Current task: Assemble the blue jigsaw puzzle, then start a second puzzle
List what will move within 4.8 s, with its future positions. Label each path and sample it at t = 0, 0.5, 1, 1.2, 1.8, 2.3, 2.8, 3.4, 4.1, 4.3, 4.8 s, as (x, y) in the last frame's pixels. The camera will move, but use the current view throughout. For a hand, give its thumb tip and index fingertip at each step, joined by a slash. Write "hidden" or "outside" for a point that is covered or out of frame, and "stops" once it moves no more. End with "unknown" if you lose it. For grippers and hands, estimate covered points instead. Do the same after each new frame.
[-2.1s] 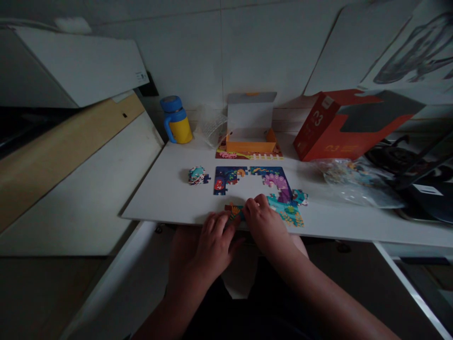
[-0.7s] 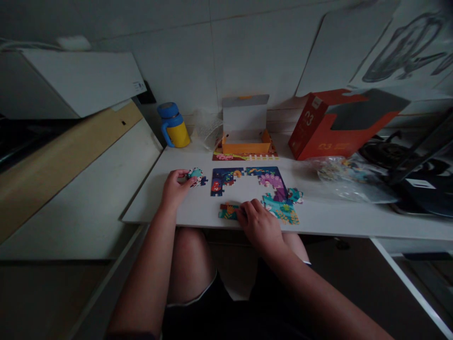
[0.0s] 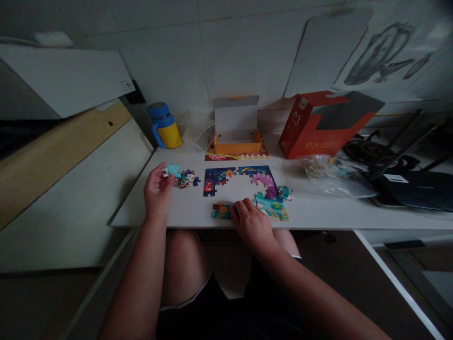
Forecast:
light teal puzzle piece: (173, 170) (231, 195) (230, 195) (230, 193) (232, 194) (241, 197) (250, 200) stops
joined puzzle strip with coral pattern: (222, 212) (222, 212) (222, 212) (222, 212) (222, 212) (222, 212) hidden hidden (227, 213) (229, 215) (241, 219)
left hand: (175, 175)/(165, 165) (227, 195)/(227, 189) (225, 193)/(227, 190) (224, 193)/(227, 188) (227, 195)/(229, 189) (237, 195)/(237, 193) (246, 194)/(245, 197) (248, 195)/(246, 196) (229, 217)/(232, 211) (228, 224)/(233, 212) (240, 227)/(245, 216)
right hand: (234, 209)/(235, 213) (282, 194)/(281, 194) (289, 190)/(288, 194) (293, 189)/(292, 193) (286, 196)/(292, 188) (287, 195)/(294, 190) (287, 195)/(294, 190) (287, 195)/(293, 190) (294, 195)/(296, 190) stops

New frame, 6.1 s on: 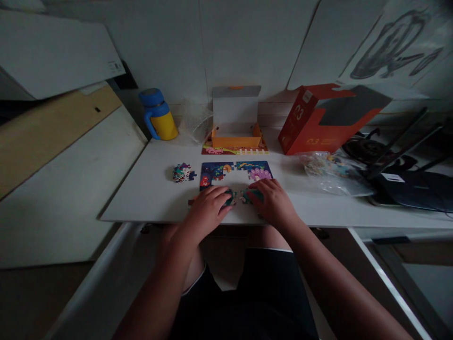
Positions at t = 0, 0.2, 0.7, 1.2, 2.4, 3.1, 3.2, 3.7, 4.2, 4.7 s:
joined puzzle strip with coral pattern: hidden hidden hidden hidden hidden (201, 203) (201, 204) (211, 209) (218, 213) (222, 214)
left hand: (230, 208)/(234, 198) (232, 205)/(235, 196) (232, 205)/(232, 191) (235, 209)/(235, 195) (240, 204)/(240, 195) (199, 204)/(198, 194) (198, 210)/(197, 198) (205, 216)/(206, 203) (211, 220)/(211, 207) (217, 223)/(215, 209)
right hand: (249, 193)/(248, 189) (251, 196)/(251, 192) (251, 196)/(251, 192) (251, 196)/(251, 193) (251, 196)/(251, 193) (252, 196)/(251, 193) (252, 196)/(252, 193) (252, 196)/(252, 193) (252, 196)/(252, 192) (242, 214)/(245, 206)

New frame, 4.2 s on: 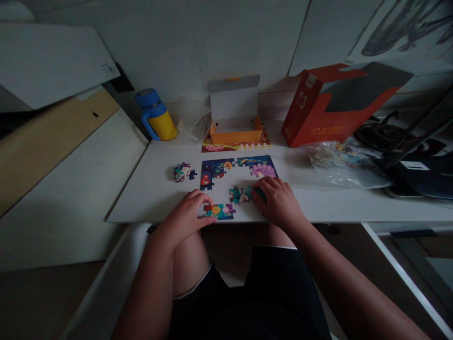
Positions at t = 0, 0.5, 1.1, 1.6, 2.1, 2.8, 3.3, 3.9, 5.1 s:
joined puzzle strip with coral pattern: (219, 212) (223, 213) (225, 216) (231, 218) (233, 213) (234, 210) (235, 209) (232, 206) (230, 206)
left hand: (213, 218)/(212, 206) (219, 221)/(216, 208) (219, 228)/(219, 210) (226, 229)/(227, 212) (228, 223)/(233, 209) (228, 218)/(238, 209) (230, 218)/(238, 210) (227, 212)/(235, 206) (184, 177)/(176, 171)
right hand: (254, 193)/(254, 189) (244, 212)/(246, 204) (240, 225)/(238, 215) (254, 230)/(244, 223) (254, 226)/(245, 218) (253, 224)/(242, 217) (253, 222)/(243, 216) (250, 217)/(236, 211) (281, 191)/(280, 191)

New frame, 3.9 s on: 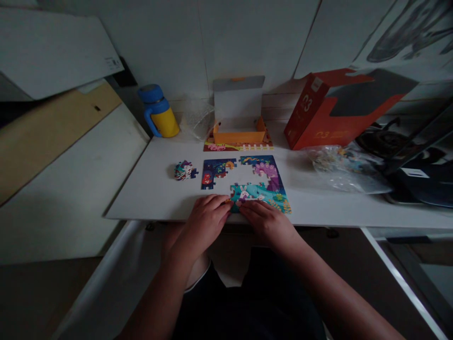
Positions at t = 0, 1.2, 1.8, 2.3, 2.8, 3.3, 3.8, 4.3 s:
purple, teal and white puzzle piece: (183, 169) (184, 169) (182, 167) (248, 199) stops
left hand: (228, 212)/(236, 206) (185, 175)/(177, 169) (183, 175)/(172, 168) (246, 208)/(236, 201) (240, 217)/(245, 210) (240, 217)/(244, 212) (240, 218)/(244, 210) (258, 223)/(261, 209)
right hand: (251, 217)/(237, 211) (283, 193)/(282, 193) (282, 193)/(280, 192) (263, 203)/(262, 194) (256, 200)/(253, 196) (254, 199)/(254, 202) (266, 199)/(261, 198) (269, 199)/(265, 196)

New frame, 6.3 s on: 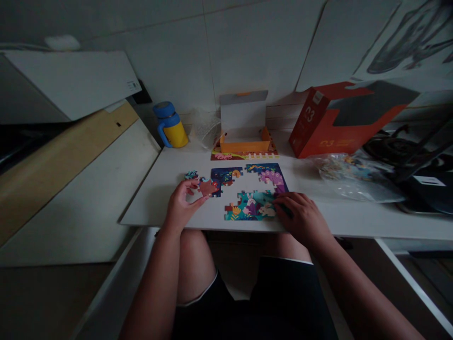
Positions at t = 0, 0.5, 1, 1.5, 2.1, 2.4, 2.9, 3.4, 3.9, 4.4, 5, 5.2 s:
reddish-brown puzzle piece: (207, 188) (213, 206) (217, 203) (219, 196) (217, 200) (217, 199) (215, 197) (214, 197) (218, 198) (218, 197) (216, 193) (217, 193)
left hand: (207, 196)/(198, 184) (213, 216)/(204, 203) (218, 212)/(209, 199) (220, 199)/(209, 194) (217, 196)/(213, 194) (216, 195)/(213, 191) (214, 195)/(213, 187) (213, 196)/(210, 187) (215, 196)/(210, 195) (216, 196)/(211, 194) stops

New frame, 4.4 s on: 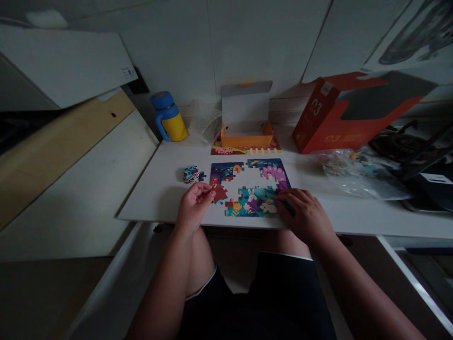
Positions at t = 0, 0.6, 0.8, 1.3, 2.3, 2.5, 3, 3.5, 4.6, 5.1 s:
reddish-brown puzzle piece: (219, 193) (216, 188) (217, 188) (217, 190) (215, 188) (215, 188) (214, 188) (215, 190) (216, 208) (217, 208)
left hand: (216, 192)/(211, 189) (216, 191)/(211, 183) (216, 190)/(210, 185) (215, 191)/(208, 190) (215, 191)/(204, 182) (215, 191)/(207, 181) (214, 190)/(207, 180) (212, 190)/(208, 181) (216, 203)/(220, 198) (216, 201)/(221, 198)

